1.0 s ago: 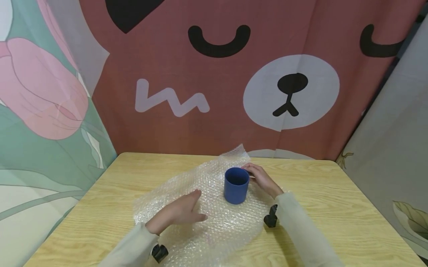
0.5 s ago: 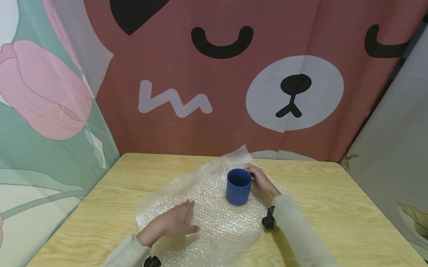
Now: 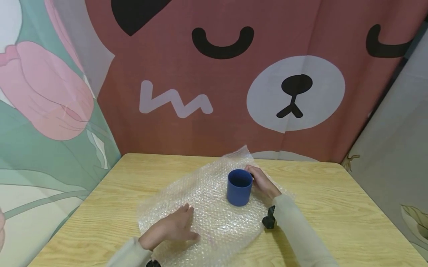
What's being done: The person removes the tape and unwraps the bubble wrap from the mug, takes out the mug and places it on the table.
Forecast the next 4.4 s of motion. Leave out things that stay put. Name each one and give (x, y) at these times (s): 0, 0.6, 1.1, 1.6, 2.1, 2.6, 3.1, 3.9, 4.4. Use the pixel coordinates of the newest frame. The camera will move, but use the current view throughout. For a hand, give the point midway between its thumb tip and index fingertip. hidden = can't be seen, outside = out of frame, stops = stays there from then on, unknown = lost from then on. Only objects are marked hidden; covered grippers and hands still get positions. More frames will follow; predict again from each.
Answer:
blue mug: (239, 188) (240, 188) (239, 189) (238, 189) (235, 183) (244, 176) (262, 170) (287, 167) (290, 166)
right hand: (248, 173) (249, 174) (251, 176) (251, 176) (251, 173) (263, 168) (283, 164) (309, 161) unknown

